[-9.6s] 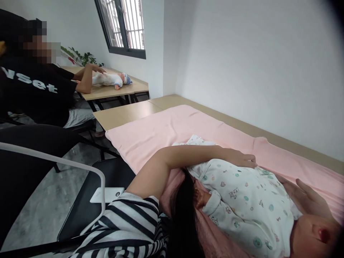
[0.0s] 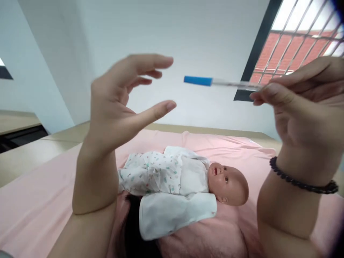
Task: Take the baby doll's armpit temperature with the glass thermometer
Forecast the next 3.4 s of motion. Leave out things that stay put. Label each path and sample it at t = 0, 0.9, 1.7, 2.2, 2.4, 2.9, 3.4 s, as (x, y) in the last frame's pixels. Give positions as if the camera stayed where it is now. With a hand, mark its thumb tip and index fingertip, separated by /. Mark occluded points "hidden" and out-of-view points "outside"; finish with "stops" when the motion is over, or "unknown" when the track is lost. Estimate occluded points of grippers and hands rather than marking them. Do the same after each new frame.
glass thermometer with blue end: (226, 84) hidden (217, 135) (213, 152) (211, 154) stops
white patterned baby onesie: (164, 186) (164, 186) (164, 186) (164, 186) (164, 186) (172, 181) (172, 180)
left hand: (180, 111)/(179, 67) (173, 125)/(179, 127) (181, 141)/(179, 139) (185, 147)/(176, 147) (182, 147)/(181, 140) (169, 144)/(170, 145) (177, 143)/(171, 140)
right hand: (260, 94)/(280, 89) (237, 137)/(242, 141) (222, 135)/(223, 132) (217, 147)/(216, 148) (213, 149)/(209, 145) (221, 147)/(210, 137) (209, 163)/(198, 149)

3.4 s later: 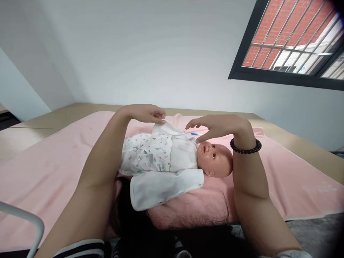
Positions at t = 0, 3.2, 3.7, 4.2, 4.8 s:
white patterned baby onesie: (160, 161) (164, 161) (166, 162) (166, 161) (167, 164)
right hand: (196, 143)/(186, 130) (171, 153)/(175, 157) (177, 157)/(188, 157) (207, 151)/(206, 157) (201, 146)/(204, 153)

